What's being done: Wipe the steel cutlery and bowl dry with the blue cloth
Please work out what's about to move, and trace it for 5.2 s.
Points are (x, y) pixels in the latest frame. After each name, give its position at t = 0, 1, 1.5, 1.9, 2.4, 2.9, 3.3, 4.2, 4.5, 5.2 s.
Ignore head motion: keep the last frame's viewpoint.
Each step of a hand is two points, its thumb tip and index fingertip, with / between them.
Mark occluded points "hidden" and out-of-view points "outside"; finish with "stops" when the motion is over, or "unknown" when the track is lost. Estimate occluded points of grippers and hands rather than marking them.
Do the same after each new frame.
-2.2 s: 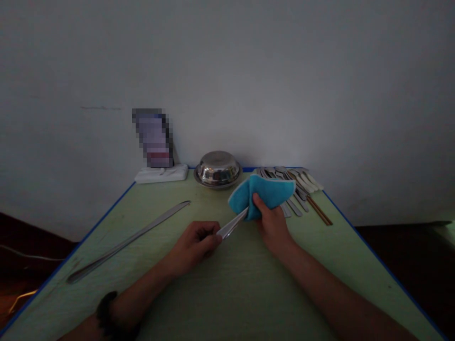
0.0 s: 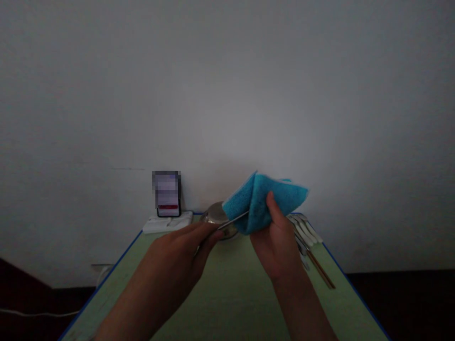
steel table knife: (239, 217) (222, 229) (233, 220) (231, 215) (233, 229) (227, 230) (233, 234) (245, 224) (245, 223) (241, 232)
blue cloth: (263, 201) (240, 221) (282, 206) (289, 197) (284, 201) (250, 220) (274, 207) (274, 205) (266, 207) (259, 211)
left hand: (223, 240)/(224, 237) (211, 247)/(208, 256) (208, 234)/(202, 241) (205, 231)/(200, 236) (217, 243)/(210, 250) (220, 239)/(214, 247) (224, 248)/(220, 252) (218, 250)/(228, 231) (223, 251)/(233, 225) (222, 261)/(240, 237)
right hand: (268, 193)/(260, 186) (250, 213)/(240, 209) (298, 200)/(287, 191) (305, 199)/(297, 184) (285, 196)/(283, 188) (249, 215)/(248, 208) (273, 203)/(272, 196) (273, 201)/(273, 194) (266, 203)/(265, 196) (261, 206)/(258, 199)

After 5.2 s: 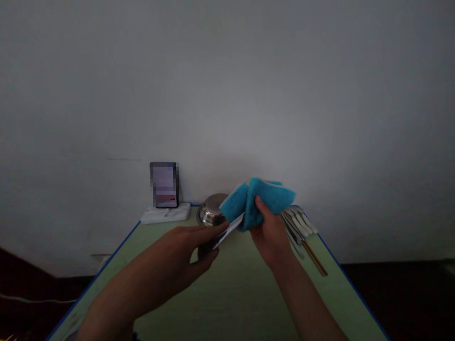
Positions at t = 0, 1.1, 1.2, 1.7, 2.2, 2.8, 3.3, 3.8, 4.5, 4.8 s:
steel table knife: (237, 222) (241, 225) (241, 225) (238, 224) (231, 218) (241, 222) (240, 228) (232, 231) (230, 208) (234, 212)
blue cloth: (256, 202) (266, 198) (264, 199) (276, 192) (249, 196) (274, 198) (255, 202) (247, 204) (265, 201) (260, 196)
left hand: (217, 250)/(235, 227) (216, 256)/(226, 238) (214, 256)/(225, 241) (207, 257)/(210, 251) (222, 239)/(217, 247) (222, 243)/(216, 250) (226, 247)/(225, 249) (222, 245)/(212, 263) (213, 229)/(210, 232) (218, 229)/(214, 235)
right hand: (258, 197)/(256, 191) (267, 195)/(267, 186) (268, 195)/(268, 186) (291, 191)/(283, 178) (260, 199)/(257, 192) (285, 192)/(275, 183) (254, 202)/(255, 191) (260, 196)/(252, 191) (274, 192)/(266, 189) (290, 192)/(265, 182)

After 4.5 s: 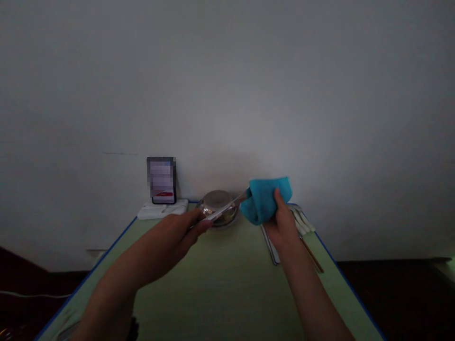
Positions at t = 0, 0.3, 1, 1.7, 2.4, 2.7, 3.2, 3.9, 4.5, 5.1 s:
steel table knife: (231, 204) (234, 208) (233, 210) (245, 221) (219, 243) (240, 225) (246, 227) (240, 227) (245, 225) (242, 232)
blue cloth: (265, 198) (261, 193) (255, 191) (269, 193) (237, 213) (257, 200) (269, 193) (258, 199) (268, 196) (259, 200)
left hand: (213, 225)/(210, 228) (218, 225)/(214, 231) (223, 223)/(218, 230) (230, 239)/(222, 251) (225, 251)/(213, 272) (226, 250)/(216, 267) (228, 257)/(214, 278) (228, 248)/(222, 260) (210, 262)/(225, 257) (210, 281)/(218, 266)
right hand: (276, 189)/(266, 186) (292, 189)/(267, 179) (266, 198)/(264, 186) (282, 194)/(272, 187) (251, 201)/(252, 198) (271, 196)/(267, 193) (283, 191)/(269, 195) (272, 196)/(264, 193) (280, 191)/(270, 185) (272, 196)/(263, 191)

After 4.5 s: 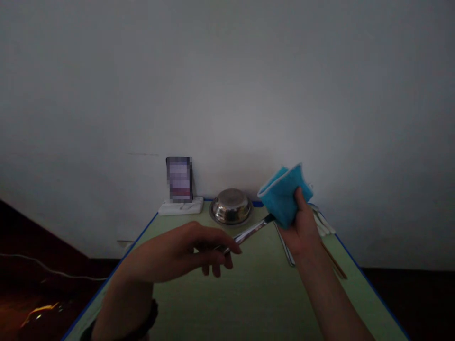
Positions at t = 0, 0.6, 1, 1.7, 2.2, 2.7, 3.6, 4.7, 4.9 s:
steel table knife: (262, 224) (258, 230) (242, 231) (264, 211) (251, 217) (252, 223) (257, 225) (248, 205) (251, 214)
blue cloth: (284, 194) (274, 198) (259, 207) (255, 204) (272, 200) (274, 199) (283, 200) (294, 194) (297, 193)
left hand: (228, 259)/(242, 255) (228, 277)/(235, 263) (239, 245)/(221, 240) (242, 231)/(241, 240) (254, 223)/(246, 241) (259, 229)/(252, 250) (247, 237)/(246, 252) (227, 227)/(226, 240) (232, 232)/(228, 246)
right hand: (297, 189)/(286, 183) (288, 194)/(278, 189) (275, 199)/(261, 196) (261, 202)/(252, 203) (273, 197)/(265, 196) (260, 205)/(258, 212) (283, 195)/(276, 191) (310, 190)/(295, 181) (287, 191)/(284, 188)

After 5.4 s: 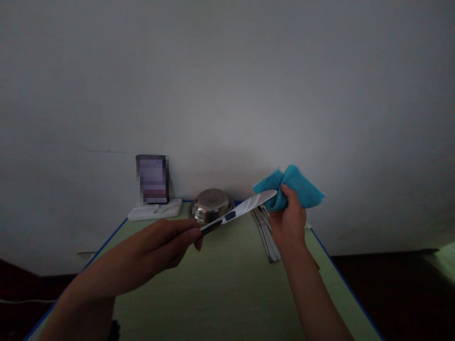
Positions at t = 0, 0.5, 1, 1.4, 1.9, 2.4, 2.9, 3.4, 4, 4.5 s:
steel table knife: (231, 215) (229, 211) (231, 214) (233, 214) (230, 209) (229, 213) (249, 210) (245, 195) (230, 230) (243, 219)
blue cloth: (289, 189) (282, 186) (279, 185) (292, 185) (255, 194) (251, 199) (273, 192) (246, 202) (294, 188) (284, 188)
left hand: (198, 238)/(200, 250) (200, 232)/(203, 243) (208, 233)/(210, 246) (208, 234)/(210, 247) (216, 227)/(215, 240) (228, 226)/(226, 238) (226, 249)/(232, 253) (225, 223)/(214, 239) (197, 258)/(182, 277) (225, 237)/(216, 263)
right hand: (282, 185)/(287, 181) (303, 186)/(286, 175) (269, 186)/(274, 176) (288, 180)/(290, 174) (250, 197)/(254, 189) (242, 200)/(244, 196) (266, 190)/(266, 184) (233, 205)/(235, 199) (288, 183)/(293, 179) (281, 184)/(283, 178)

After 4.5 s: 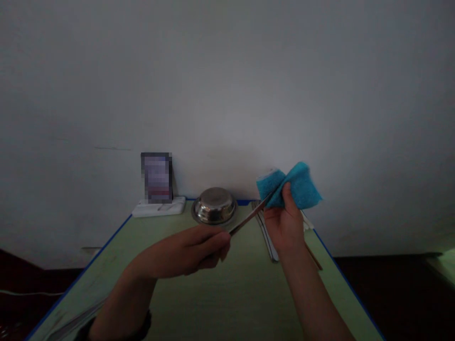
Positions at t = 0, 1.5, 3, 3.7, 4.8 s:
steel table knife: (248, 218) (242, 222) (240, 219) (242, 223) (216, 218)
blue cloth: (289, 188) (285, 188) (283, 189) (302, 185) hidden
left hand: (230, 235)/(221, 261) (233, 241)/(214, 261) (227, 242)/(207, 257) (221, 252)/(200, 264) (215, 223)/(208, 250)
right hand: (287, 184)/(287, 178) (282, 183)/(279, 179) (280, 184)/(280, 180) (295, 179)/(293, 177) unknown

